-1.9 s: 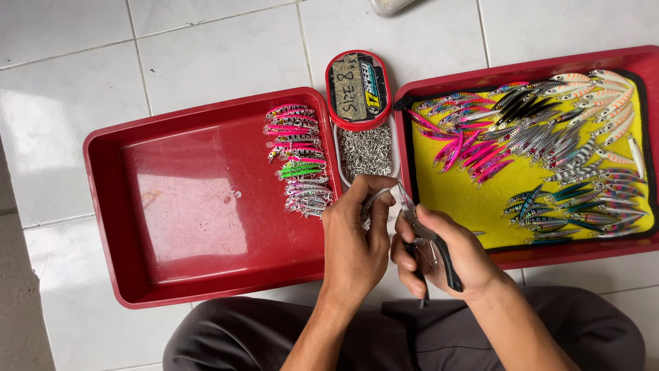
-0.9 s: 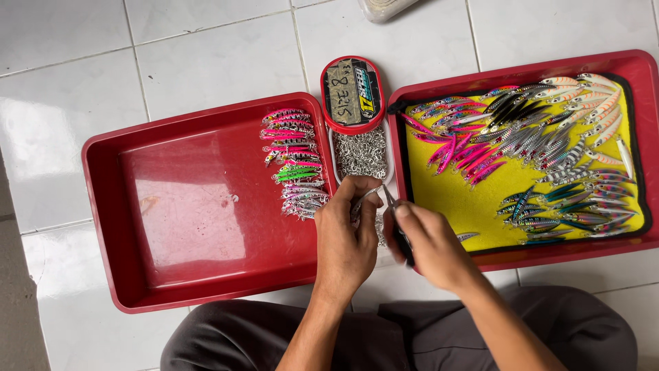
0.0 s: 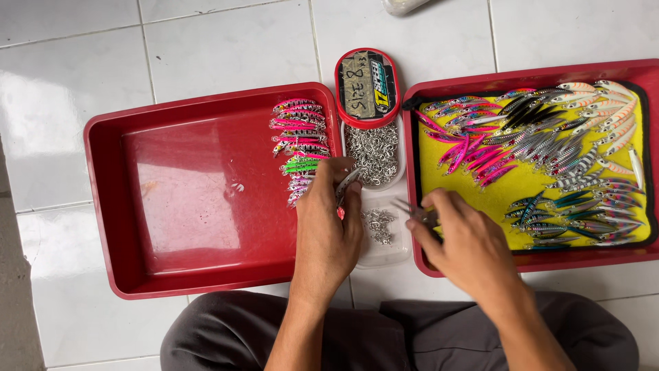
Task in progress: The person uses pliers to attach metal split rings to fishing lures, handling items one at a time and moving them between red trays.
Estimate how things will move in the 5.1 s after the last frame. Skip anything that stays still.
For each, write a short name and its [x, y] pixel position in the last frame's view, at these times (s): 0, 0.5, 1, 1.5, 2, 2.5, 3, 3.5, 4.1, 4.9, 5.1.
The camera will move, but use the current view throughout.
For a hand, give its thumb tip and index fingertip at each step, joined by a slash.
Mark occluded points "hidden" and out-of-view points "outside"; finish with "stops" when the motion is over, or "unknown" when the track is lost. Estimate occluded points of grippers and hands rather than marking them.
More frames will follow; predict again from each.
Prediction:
black-handled metal pliers: [422, 216] [427, 236] [433, 258] [453, 261] [459, 223] [473, 229] [483, 227] [422, 230] [415, 232] [429, 220] [425, 220]
silver-white striped fishing lure: [346, 182] [332, 179] [365, 205] [405, 224] [386, 205] [390, 207] [395, 213] [366, 202] [370, 206] [376, 182] [377, 179]
small metal split ring: hidden hidden [389, 232] [404, 231] [413, 228] [426, 222] [431, 226] [403, 196] [410, 200] [429, 174] [425, 174]
left hand: [351, 186]/[354, 163] [336, 182]/[347, 162] [365, 216]/[369, 178] [410, 234]/[425, 187] [414, 220]/[402, 159] [421, 222]/[408, 154] [436, 230]/[418, 161] [398, 198]/[366, 163] [405, 203]/[382, 172] [382, 194]/[387, 170] [382, 193]/[391, 167]
right hand: [411, 226]/[424, 206] [382, 228]/[393, 224] [424, 250]/[427, 269] [442, 252]/[439, 270] [416, 241]/[435, 225] [431, 229]/[445, 231] [438, 234]/[455, 234] [429, 236]/[408, 244] [427, 234]/[402, 246] [438, 201]/[412, 226] [436, 202]/[410, 227]

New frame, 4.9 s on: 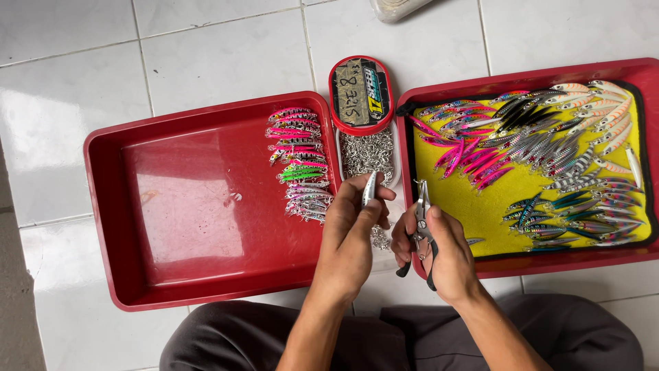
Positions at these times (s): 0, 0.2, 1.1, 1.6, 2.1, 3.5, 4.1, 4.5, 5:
black-handled metal pliers: [422, 227] [419, 227] [425, 219] [421, 216] [419, 218] [407, 228] [411, 243] [409, 225] [413, 249]
silver-white striped fishing lure: [369, 191] [369, 187] hidden hidden hidden [384, 204] stops
small metal split ring: [421, 181] [417, 181] [422, 175] [417, 172] [414, 174] [396, 209] stops
right hand: [431, 208]/[406, 233] [429, 209]/[404, 234] [433, 199]/[412, 223] [429, 196]/[408, 220] [426, 199]/[408, 224] [414, 232]/[410, 263] [416, 232]/[409, 267] [416, 235]/[416, 251] [419, 231]/[411, 272]

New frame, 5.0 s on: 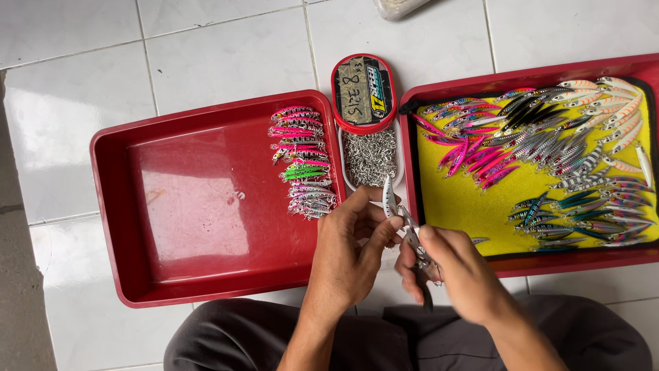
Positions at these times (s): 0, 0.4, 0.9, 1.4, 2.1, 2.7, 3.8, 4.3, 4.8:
black-handled metal pliers: [416, 247] [426, 252] [410, 245] [404, 222] [410, 247] [405, 223] [404, 221] [402, 222] [428, 197]
silver-white striped fishing lure: [388, 198] [390, 195] [386, 197] [383, 195] [385, 197] [389, 196] [389, 192] [373, 187] [312, 180]
left hand: [399, 219]/[394, 210] [399, 216]/[393, 205] [397, 215]/[396, 209] [393, 214]/[391, 205] [392, 218]/[384, 227] [397, 217]/[395, 221] [399, 215]/[403, 204] [374, 214]/[372, 191] [299, 189]/[297, 185]
right hand: [421, 229]/[413, 271] [421, 225]/[413, 263] [414, 229]/[401, 256] [410, 230]/[407, 256] [413, 229]/[399, 265] [411, 228]/[409, 252] [412, 226]/[406, 245] [407, 227]/[403, 253] [432, 196]/[422, 216]

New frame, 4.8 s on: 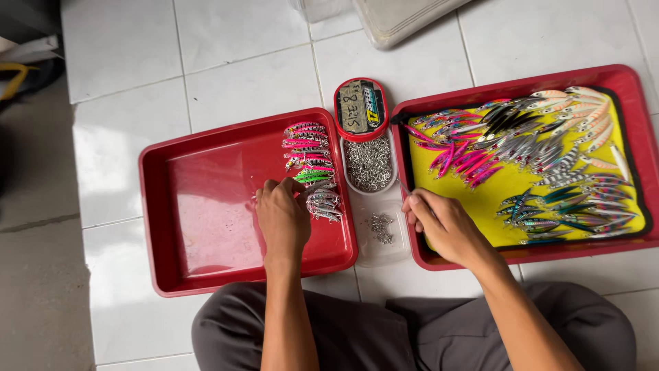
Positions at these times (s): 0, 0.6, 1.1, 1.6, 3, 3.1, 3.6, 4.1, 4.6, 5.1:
black-handled metal pliers: [411, 198] [496, 234] [497, 243] [460, 232] [398, 237] [399, 238] [419, 263] [436, 255] [431, 257] [428, 262]
silver-white striped fishing lure: [454, 235] [454, 235] [454, 235] [447, 245] [312, 194] [311, 194] [344, 219] [355, 234] [352, 230] [356, 241]
small metal split ring: hidden hidden hidden hidden hidden hidden [376, 257] [400, 248] [392, 251] [393, 260]
left hand: [301, 198]/[299, 194] [314, 190]/[317, 187] [301, 191]/[304, 187] [326, 198]/[326, 199] [328, 187]/[334, 185] [326, 187]/[333, 186] [359, 223]/[360, 222] [380, 252]/[388, 225] [380, 240]/[382, 226] [388, 251]/[390, 250]
right hand: [414, 197]/[408, 215] [525, 215]/[493, 216] [511, 225]/[490, 227] [449, 247]/[451, 237] [417, 250]/[408, 244] [415, 254]/[406, 242] [417, 287]/[405, 259] [441, 281]/[424, 248] [437, 280]/[419, 250] [440, 285]/[418, 254]

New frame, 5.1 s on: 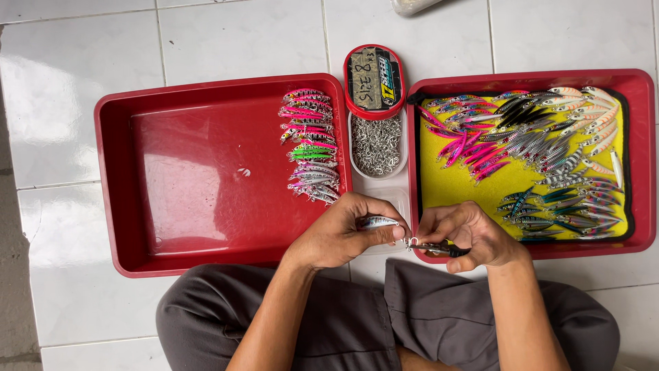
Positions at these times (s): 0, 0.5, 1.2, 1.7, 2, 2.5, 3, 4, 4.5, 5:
black-handled metal pliers: [441, 248] [438, 244] [421, 207] [435, 200] [432, 199] [444, 202] [435, 223] [436, 227] [402, 218] [391, 220]
silver-white striped fishing lure: [378, 222] [380, 217] [379, 204] [376, 197] [376, 197] [375, 198] [379, 202] [378, 199] [358, 185] [358, 183]
small metal split ring: [408, 243] [405, 239] hidden hidden hidden [405, 205] [407, 211] [406, 211] [388, 190] [389, 186]
left hand: [409, 235]/[409, 234] [408, 229]/[406, 227] [410, 206]/[409, 214] [398, 196]/[394, 207] [398, 194]/[393, 206] [395, 201]/[403, 199] [407, 216]/[404, 196] [408, 217]/[398, 181] [388, 193]/[371, 162] [387, 189]/[367, 159]
right hand: [451, 272]/[431, 239] [445, 270]/[430, 237] [411, 220]/[402, 203] [405, 208]/[416, 193] [402, 210]/[413, 195] [417, 205]/[430, 195] [410, 206]/[419, 205] [409, 206]/[421, 209] [409, 224]/[381, 218] [395, 223]/[368, 228]

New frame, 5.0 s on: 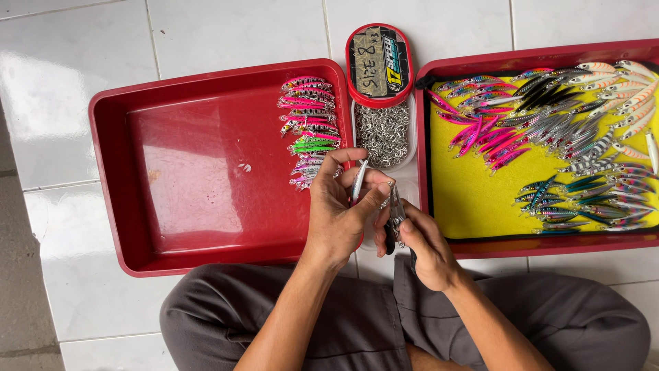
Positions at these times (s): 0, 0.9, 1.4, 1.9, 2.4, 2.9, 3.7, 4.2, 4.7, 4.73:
black-handled metal pliers: [396, 218] [397, 220] [402, 209] [400, 207] [404, 207] [406, 213] [402, 199] [404, 198] [404, 211] [403, 209]
silver-white striped fishing lure: [358, 180] [361, 182] [379, 184] stops
left hand: [390, 188]/[368, 154] [389, 189]/[371, 158] [387, 183]/[394, 169] [390, 185]/[397, 174] [377, 181]/[388, 172] [379, 181]/[392, 172] [383, 183]/[397, 174] [384, 184]/[397, 174] [379, 182]/[391, 173] [378, 182]/[390, 172]
right hand: [400, 222]/[372, 227] [404, 219]/[378, 230] [408, 208]/[384, 220] [405, 204]/[383, 221] [404, 202]/[397, 231] [412, 200]/[392, 223] [409, 204]/[396, 216] [409, 203]/[399, 220] [409, 202]/[392, 226] [407, 203]/[394, 229]

